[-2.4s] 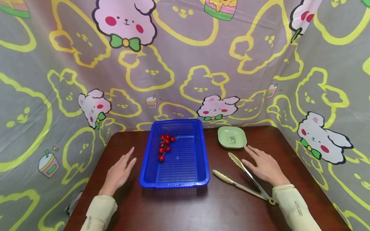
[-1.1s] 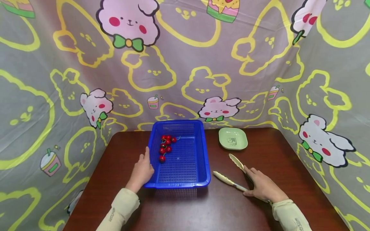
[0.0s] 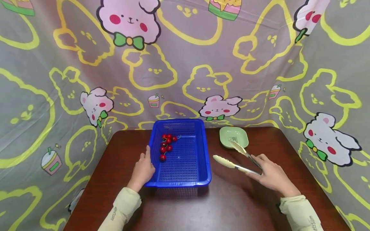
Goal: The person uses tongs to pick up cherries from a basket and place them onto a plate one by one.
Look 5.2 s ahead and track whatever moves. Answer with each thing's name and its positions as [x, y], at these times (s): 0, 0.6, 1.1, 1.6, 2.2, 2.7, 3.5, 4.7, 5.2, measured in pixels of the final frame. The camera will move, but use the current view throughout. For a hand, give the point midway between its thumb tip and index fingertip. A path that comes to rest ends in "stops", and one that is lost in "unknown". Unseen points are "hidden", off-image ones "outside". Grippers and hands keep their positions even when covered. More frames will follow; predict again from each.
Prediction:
metal tongs with cream tips: [244, 162] [229, 147] [202, 141] [190, 143] [186, 146] [187, 147] [187, 148] [193, 141] [203, 136]
red cherry: [169, 148] [169, 148] [169, 148] [169, 148] [169, 148] [169, 148] [170, 146] [175, 136] [183, 129]
right hand: [249, 165] [233, 148] [206, 143] [193, 144] [186, 147] [186, 149] [186, 150] [193, 143] [205, 139]

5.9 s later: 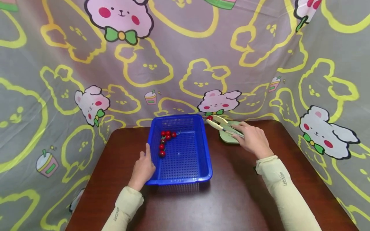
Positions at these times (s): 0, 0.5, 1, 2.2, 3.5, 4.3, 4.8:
metal tongs with cream tips: [229, 129] [238, 130] [239, 133] [239, 134] [219, 131] [185, 142] [181, 150]
red cherry: [210, 118] [222, 120] [225, 125] [227, 128] hidden [226, 128] [226, 128]
right hand: [232, 131] [242, 132] [243, 135] [243, 138] [221, 132] [189, 143] [183, 151]

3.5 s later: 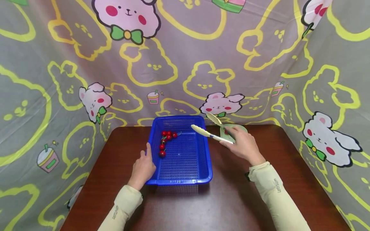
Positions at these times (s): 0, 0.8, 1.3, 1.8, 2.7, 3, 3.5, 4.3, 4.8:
metal tongs with cream tips: [220, 133] [186, 143] [182, 151] [182, 153] [182, 153] [183, 153] [184, 148] [195, 142] [209, 136]
red cherry: [162, 153] [162, 153] [162, 153] [162, 153] [163, 153] [163, 152] [164, 144] [174, 135] [188, 126]
right hand: [223, 134] [190, 144] [184, 152] [183, 156] [183, 155] [183, 155] [186, 151] [197, 144] [213, 140]

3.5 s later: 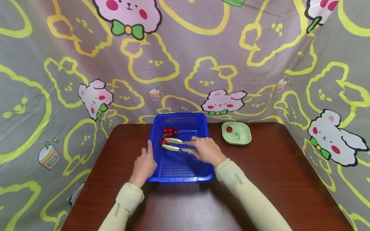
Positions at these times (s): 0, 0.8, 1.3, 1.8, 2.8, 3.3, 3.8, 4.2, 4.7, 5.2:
metal tongs with cream tips: [185, 146] [196, 140] [210, 134] [226, 130] [245, 131] [247, 134] stops
red cherry: [165, 142] [175, 133] [190, 124] [207, 118] [231, 120] [234, 123] [235, 125] [235, 126] [235, 127] [234, 129]
right hand: [187, 149] [198, 142] [215, 138] [231, 135] [250, 136] [253, 139] stops

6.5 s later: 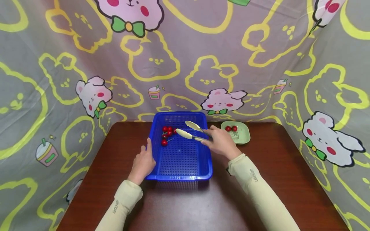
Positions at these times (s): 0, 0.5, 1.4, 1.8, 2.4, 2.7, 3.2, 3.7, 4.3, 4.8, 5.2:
metal tongs with cream tips: [199, 134] [185, 138] [180, 142] [180, 143] [182, 139] [186, 136] [195, 131] [210, 129] [230, 127] [244, 129] [249, 131]
red cherry: [164, 142] [164, 142] [164, 142] [166, 143] [169, 137] [172, 132] [180, 124] [195, 120] [216, 117] [234, 119] [241, 123]
right hand: [201, 137] [186, 142] [181, 144] [181, 145] [183, 142] [187, 139] [196, 133] [212, 132] [233, 131] [248, 133] [253, 136]

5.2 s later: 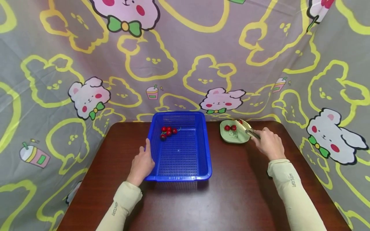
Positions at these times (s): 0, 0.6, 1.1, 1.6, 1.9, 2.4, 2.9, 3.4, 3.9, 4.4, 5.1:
metal tongs with cream tips: [249, 130] [249, 132] [249, 133] [252, 131] [250, 132] [249, 135] [248, 135] [252, 133] [247, 129] [230, 129] [195, 130]
red cherry: [241, 122] [241, 124] [242, 126] [245, 122] [242, 124] [242, 127] [242, 128] [241, 131] stops
right hand: [253, 135] [253, 138] [253, 139] [256, 136] [254, 138] [253, 139] [253, 139] [254, 137] [251, 134] [234, 132] [197, 133]

